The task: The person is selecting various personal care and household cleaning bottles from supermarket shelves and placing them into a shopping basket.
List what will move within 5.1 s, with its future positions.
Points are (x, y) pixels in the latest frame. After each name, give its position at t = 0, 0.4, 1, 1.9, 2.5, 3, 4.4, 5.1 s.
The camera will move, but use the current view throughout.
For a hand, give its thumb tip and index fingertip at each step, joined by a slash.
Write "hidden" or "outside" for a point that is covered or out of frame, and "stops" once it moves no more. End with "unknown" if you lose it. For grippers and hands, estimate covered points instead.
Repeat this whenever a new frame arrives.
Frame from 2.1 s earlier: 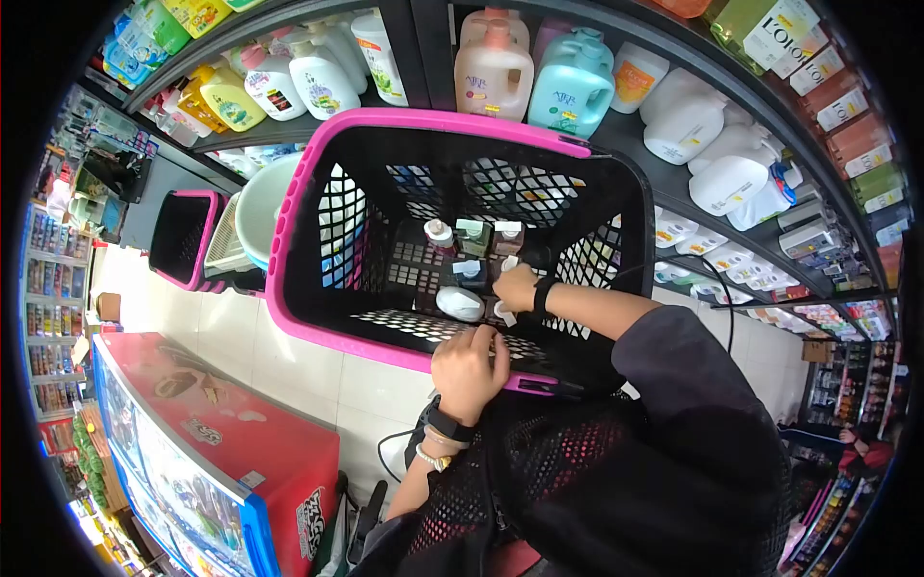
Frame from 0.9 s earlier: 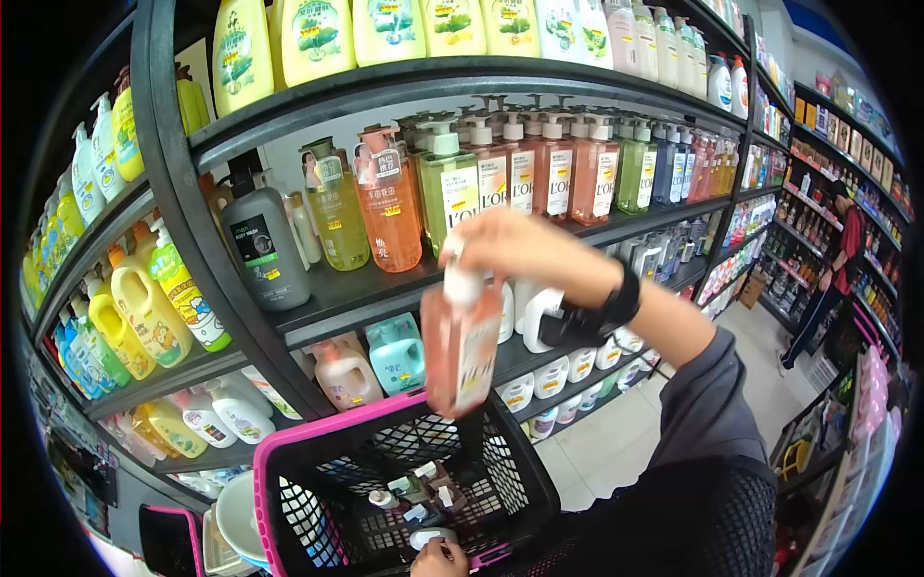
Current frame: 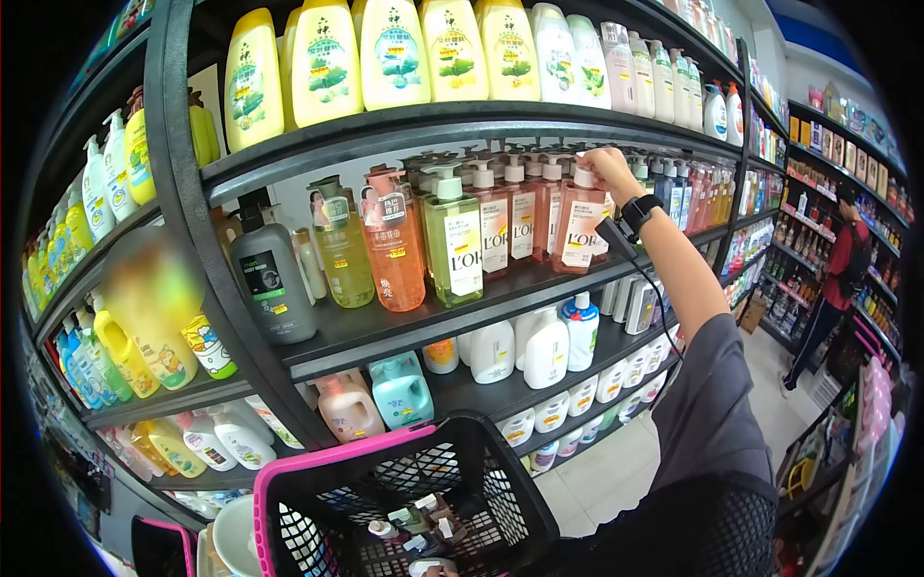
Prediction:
pink L'OR pump bottle: (446, 531) (446, 531) (446, 531) (447, 530) (454, 528) (463, 525) (619, 442) (628, 394)
left hand: (452, 570)/(442, 569) (449, 570)/(441, 573) (436, 565)/(434, 570) (438, 568)/(436, 572) (438, 569)/(436, 570) (439, 568)/(437, 569) (639, 400)/(618, 392) (648, 376)/(616, 355)
right hand: (578, 154)/(587, 164) (566, 162)/(560, 155) (507, 253)/(491, 236) (452, 532)/(445, 524) (445, 534)/(449, 522) (458, 542)/(469, 528) (640, 439)/(617, 424) (651, 369)/(626, 349)

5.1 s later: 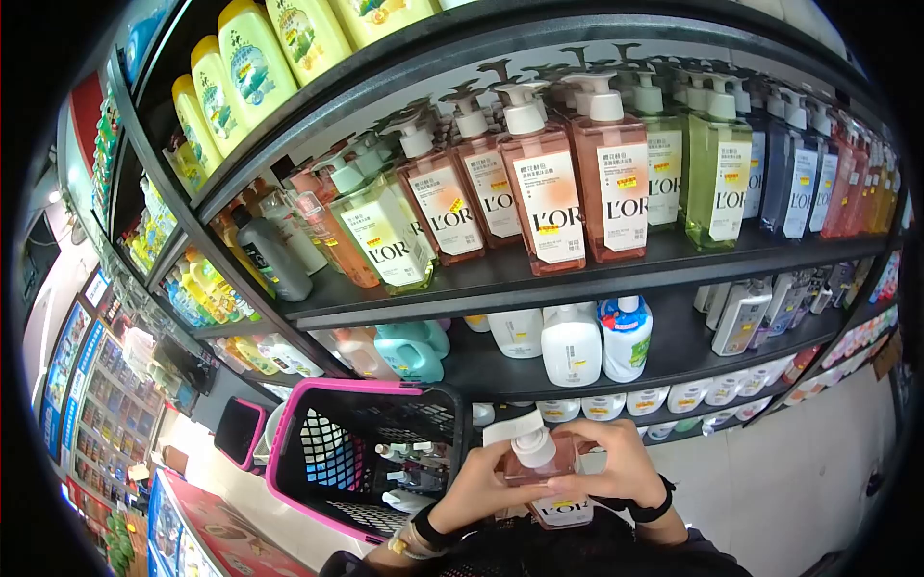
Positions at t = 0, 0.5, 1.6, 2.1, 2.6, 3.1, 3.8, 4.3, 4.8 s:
pink L'OR pump bottle: (549, 480) (440, 239) (498, 201) (493, 215) stops
pink L'OR pump bottle: (437, 452) (437, 452) (437, 452) (437, 452) (437, 452) (441, 452) (319, 345) (429, 226) (438, 217)
left hand: (550, 489)/(539, 431) (425, 207)/(392, 171) (548, 209)/(459, 147) (489, 320)/(474, 276) (416, 453)/(410, 428) (432, 450)/(430, 439) (271, 296)/(263, 292) (397, 128)/(386, 131) (421, 133)/(399, 114)
right hand: (554, 485)/(556, 432) (638, 429)/(635, 456) (617, 462)/(608, 469) (602, 475)/(611, 496) (577, 504)/(573, 500) (596, 531)/(601, 523) (569, 509)/(573, 498) (598, 512)/(602, 500) (602, 510)/(607, 499)

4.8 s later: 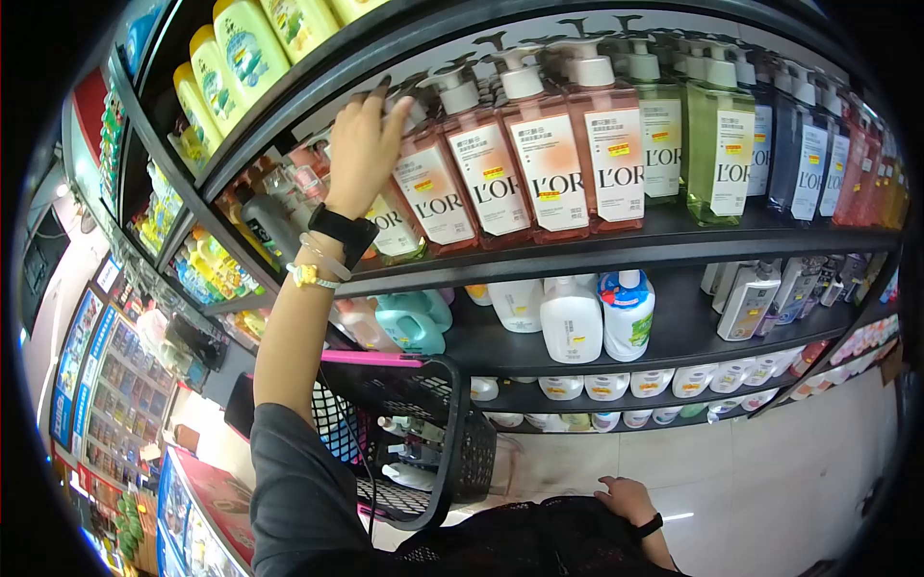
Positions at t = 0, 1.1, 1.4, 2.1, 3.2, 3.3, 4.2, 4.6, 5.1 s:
green L'OR pump bottle: (422, 430) (408, 420) (399, 414) (344, 373) (674, 157) (670, 155) (676, 164) stops
left hand: (408, 104)/(387, 87) (403, 433)/(401, 406) (412, 435)/(411, 409) (313, 321)/(298, 332) (712, 45)/(669, 40) (713, 47)/(666, 39) (456, 302)/(464, 254) (406, 491)/(387, 479) (397, 490)/(392, 485)
right hand: (596, 493)/(603, 482) (573, 511)/(581, 500) (564, 509)/(575, 502) (565, 500)/(572, 493) (633, 511)/(642, 504) (634, 509)/(642, 501) (615, 496)/(622, 485) (580, 488)/(581, 477) (502, 498)/(498, 491)

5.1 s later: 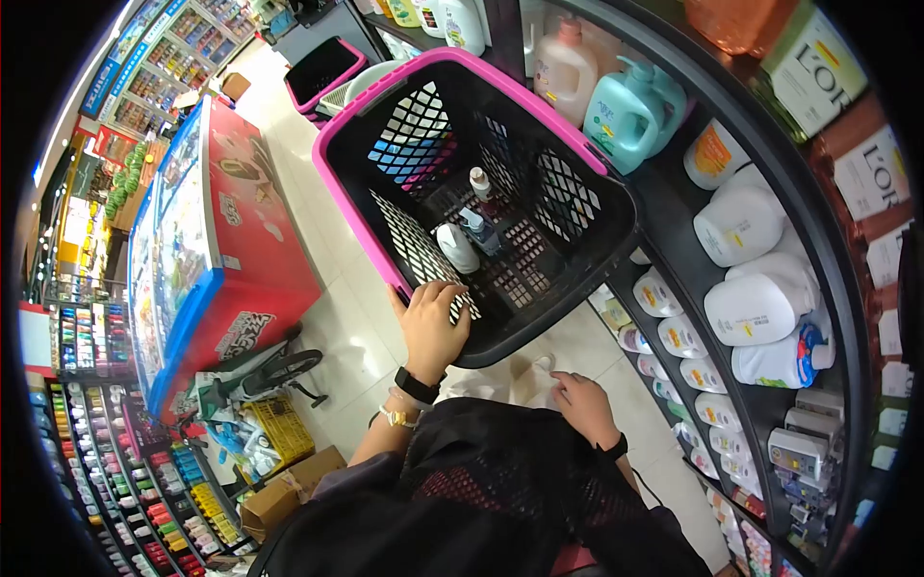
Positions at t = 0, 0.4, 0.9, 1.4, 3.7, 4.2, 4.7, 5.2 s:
left hand: (464, 305)/(463, 294) (457, 305)/(456, 299) (457, 315)/(451, 311) (472, 335)/(466, 314) unknown
right hand: (556, 391)/(556, 376) (512, 266)/(505, 251) (465, 228)/(475, 216) (469, 234)/(481, 231) unknown

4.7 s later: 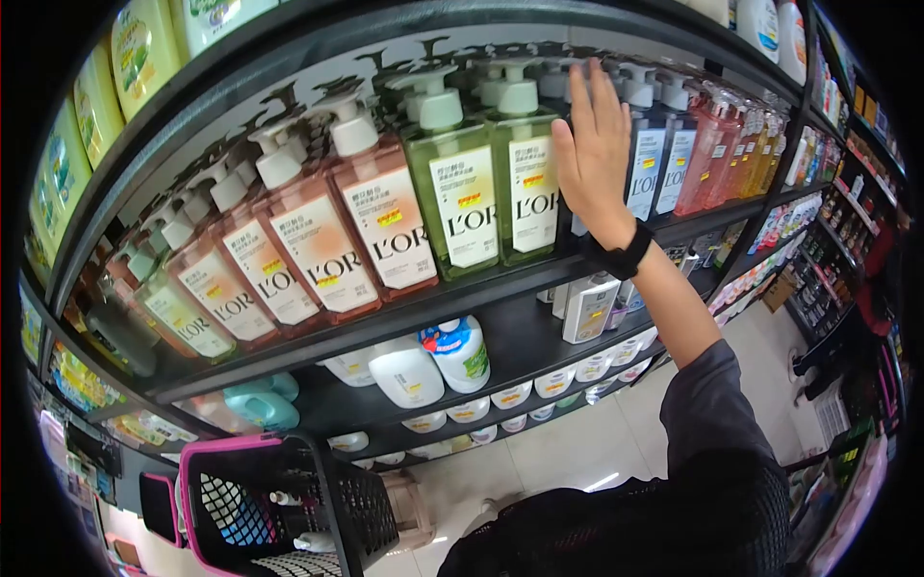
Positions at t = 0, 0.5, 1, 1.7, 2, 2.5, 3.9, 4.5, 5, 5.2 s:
white pump bottle: (315, 542) (315, 542) (315, 542) (315, 542) (315, 542) (315, 542) (327, 532) (252, 490) (335, 427) (349, 408)
left hand: (314, 576)/(318, 576) outside (310, 576)/(319, 576) outside (309, 576)/(318, 575) (312, 576)/(319, 575) (307, 534)/(305, 528) (216, 490)/(209, 491) (278, 404)/(269, 407) (311, 383)/(299, 383)
right hand: (550, 133)/(572, 80) (535, 288)/(534, 261) (525, 281)/(536, 255) (521, 272)/(537, 255) (522, 271)/(538, 254) (527, 274)/(537, 255) (546, 261)/(568, 254) (533, 284)/(536, 256) (535, 281)/(541, 255) (539, 281)/(543, 254)

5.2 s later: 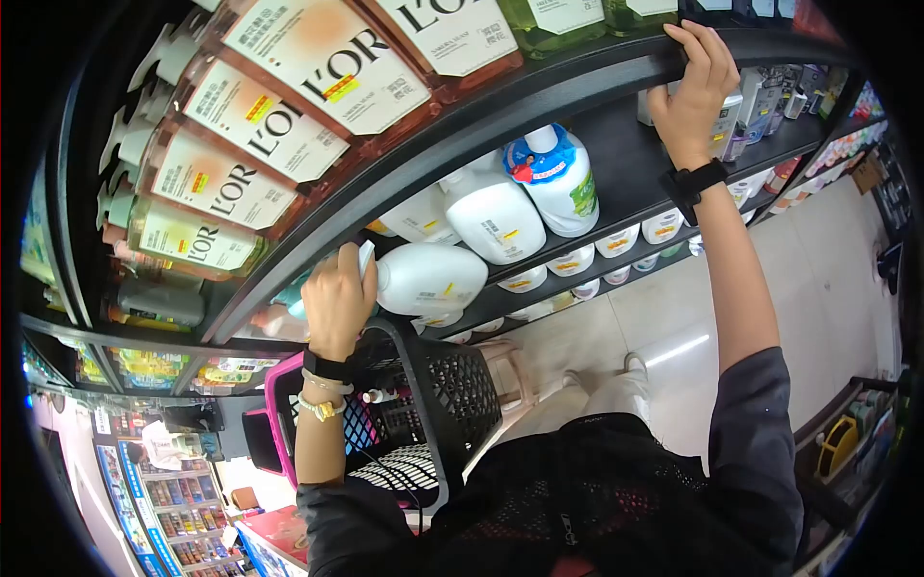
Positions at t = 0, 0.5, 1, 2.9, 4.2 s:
white pump bottle: (427, 278) (419, 247) stops
magenta Lux bottle: (381, 395) (381, 395) (381, 395) (523, 394) (647, 155)
left hand: (369, 258)/(352, 263) (378, 214)/(363, 199) (332, 356)/(326, 348) (371, 370)/(354, 352) (631, 93)/(603, 93)
right hand: (662, 71)/(667, 25) (634, 54)/(669, 24) (654, 45)/(678, 27) (705, 360)/(701, 335) (730, 396)/(726, 393)

